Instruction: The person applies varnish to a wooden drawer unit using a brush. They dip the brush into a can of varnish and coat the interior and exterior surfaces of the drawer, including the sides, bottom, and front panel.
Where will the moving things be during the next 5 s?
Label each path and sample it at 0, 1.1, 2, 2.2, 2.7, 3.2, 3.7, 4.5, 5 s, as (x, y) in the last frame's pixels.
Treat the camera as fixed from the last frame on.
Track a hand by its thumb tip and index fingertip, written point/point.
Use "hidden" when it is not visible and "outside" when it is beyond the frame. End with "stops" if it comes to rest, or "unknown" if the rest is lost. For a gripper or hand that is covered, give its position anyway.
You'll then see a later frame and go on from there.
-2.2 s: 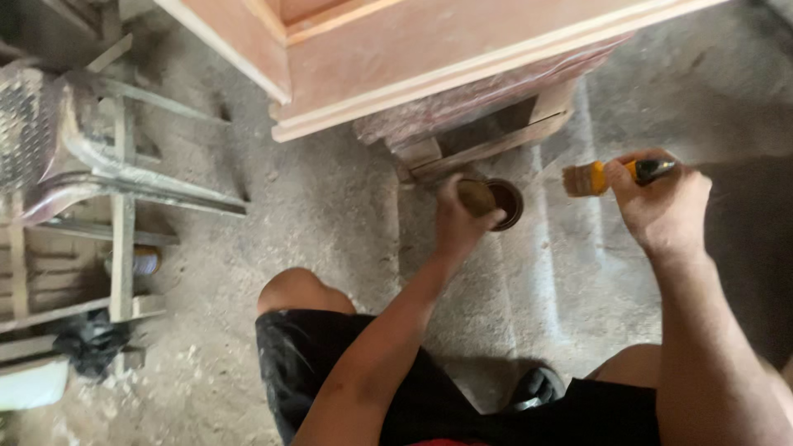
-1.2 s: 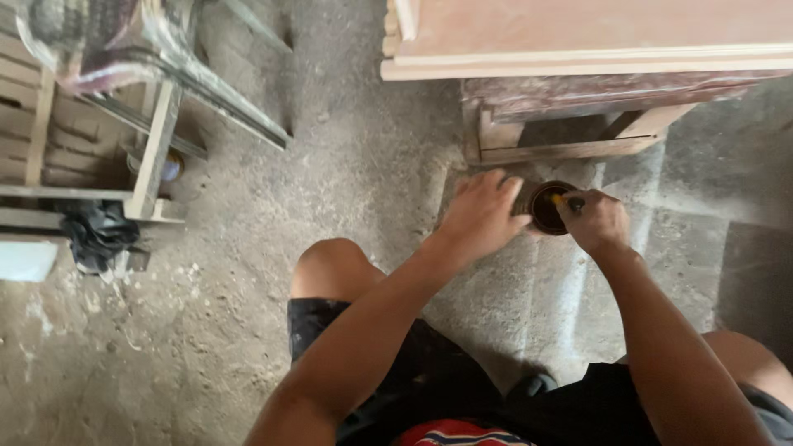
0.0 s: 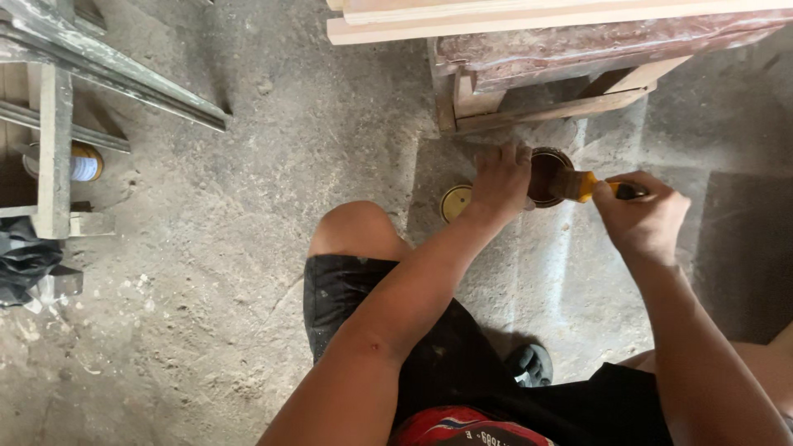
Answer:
yellow-handled paintbrush: (595, 187) (623, 179) (694, 137) (748, 106) outside outside outside outside outside
open can of varnish: (545, 176) (548, 169) (525, 182) stops
right hand: (610, 187)/(614, 185) (628, 166)/(633, 167) (780, 150)/(750, 149) outside outside outside outside outside outside

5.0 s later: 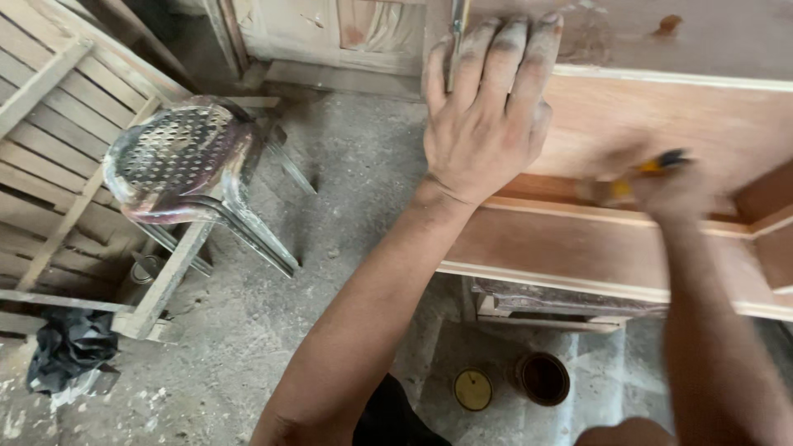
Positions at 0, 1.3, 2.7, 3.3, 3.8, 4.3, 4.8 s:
yellow-handled paintbrush: (632, 178) (715, 186) (495, 228) (506, 206) (514, 189) (518, 207) (659, 340)
left hand: (524, 88)/(544, 22) (523, 93)/(535, 34) (538, 101)/(544, 38) (543, 98)/(557, 30) (543, 102)/(558, 36) (546, 103)/(559, 48) unknown
right hand: (644, 153)/(671, 146) (709, 189)/(710, 191) (503, 229)/(498, 213) (499, 177)/(508, 163) (518, 190)/(534, 181) (494, 208)/(500, 211) (647, 335)/(650, 334)

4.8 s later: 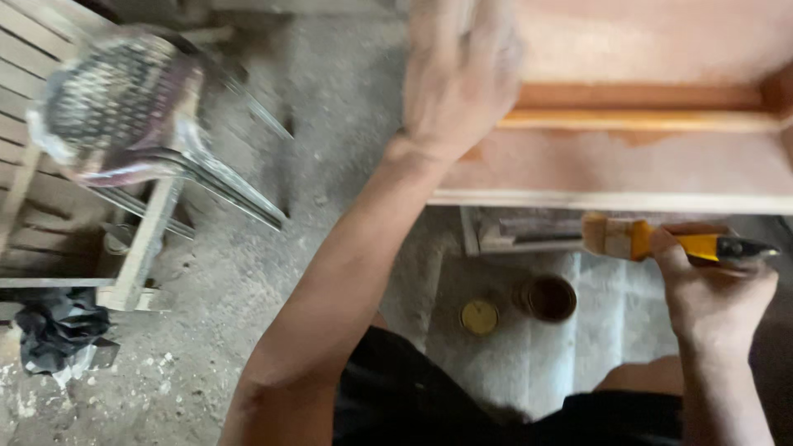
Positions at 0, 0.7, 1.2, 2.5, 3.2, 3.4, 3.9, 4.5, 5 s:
yellow-handled paintbrush: (669, 243) (600, 298) (739, 278) (493, 125) (462, 168) (473, 167) (478, 190) (460, 224) (456, 199)
right hand: (656, 239)/(659, 237) (586, 294)/(598, 295) (751, 275)/(762, 275) (510, 115)/(515, 115) (483, 176)/(481, 159) (471, 172)/(469, 157) (470, 200)/(467, 181) (464, 233)/(455, 217) (455, 210)/(445, 192)

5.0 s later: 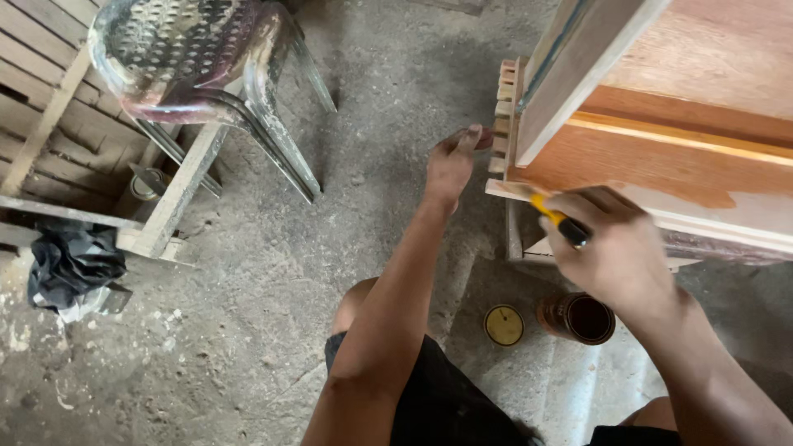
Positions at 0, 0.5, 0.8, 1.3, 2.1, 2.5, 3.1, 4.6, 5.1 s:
yellow-handled paintbrush: (548, 212) (558, 249) (759, 243) outside (740, 166) outside outside outside outside
left hand: (479, 128)/(489, 132) (503, 130)/(490, 125) (519, 154)/(501, 123) (612, 221)/(612, 178) (731, 213)/(748, 174) (717, 213)/(728, 183) (728, 186)/(738, 154) (735, 204)/(745, 174) (727, 200)/(733, 170)
right hand: (543, 222)/(538, 203) (593, 265)/(584, 245) (715, 227)/(727, 220) (766, 216)/(779, 201) (721, 175)/(732, 190) outside outside outside outside

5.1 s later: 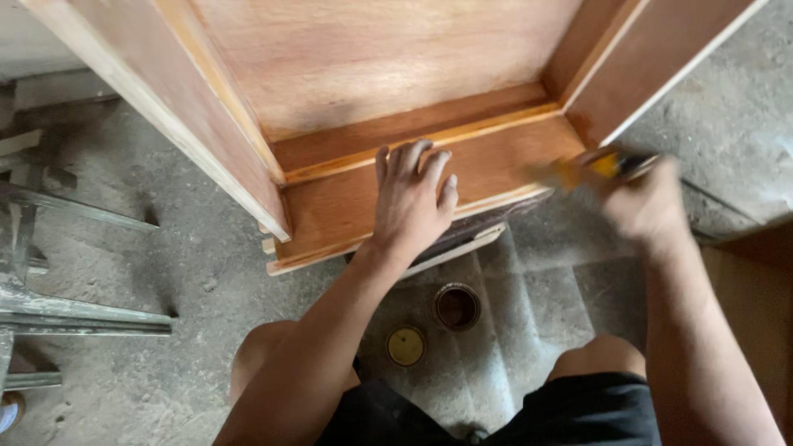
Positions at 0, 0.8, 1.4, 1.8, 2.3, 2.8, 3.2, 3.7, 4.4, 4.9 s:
yellow-handled paintbrush: (592, 167) (460, 296) (532, 306) (690, 209) (558, 124) (636, 26) (607, 67) outside (594, 155) (611, 119)
left hand: (453, 182)/(443, 156) (455, 190)/(443, 161) (474, 196)/(466, 166) (482, 211)/(470, 168) (480, 210)/(469, 193) (481, 210)/(472, 191) (482, 210)/(472, 196) (488, 213)/(474, 188) (490, 214)/(478, 189) (494, 227)/(477, 187)
right hand: (580, 180)/(576, 171) (453, 296)/(458, 290) (536, 304)/(537, 299) (687, 212)/(699, 206) (556, 125)/(562, 114) (612, 37)/(648, 3) (583, 98)/(595, 85) (683, 29)/(700, 1) (586, 167)/(590, 155) (611, 141)/(618, 115)

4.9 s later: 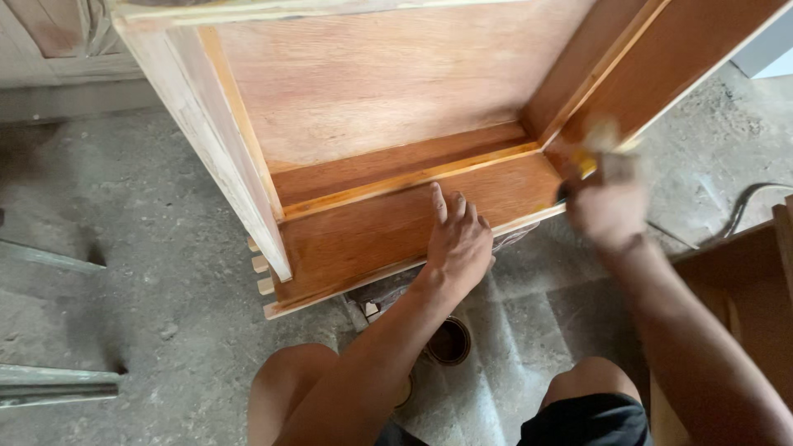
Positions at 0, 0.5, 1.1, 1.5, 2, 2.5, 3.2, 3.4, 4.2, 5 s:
yellow-handled paintbrush: (585, 164) (548, 168) (531, 159) (561, 54) (521, 82) (490, 106) (552, 37) (535, 48) (536, 29) (619, 118)
left hand: (488, 259)/(470, 222) (487, 250)/(476, 227) (486, 242)/(477, 229) (487, 246)/(474, 220) (491, 242)/(478, 212) (491, 246)/(473, 212) (496, 270)/(471, 219) (494, 270)/(472, 218) (493, 269)/(473, 215) (496, 261)/(474, 221)
right hand: (586, 182)/(591, 160) (550, 163)/(549, 161) (527, 154)/(536, 158) (542, 82)/(554, 71) (521, 98)/(539, 96) (499, 114)/(508, 109) (557, 42)/(576, 20) (549, 42)/(567, 12) (537, 43)/(554, 6) (620, 129)/(621, 109)

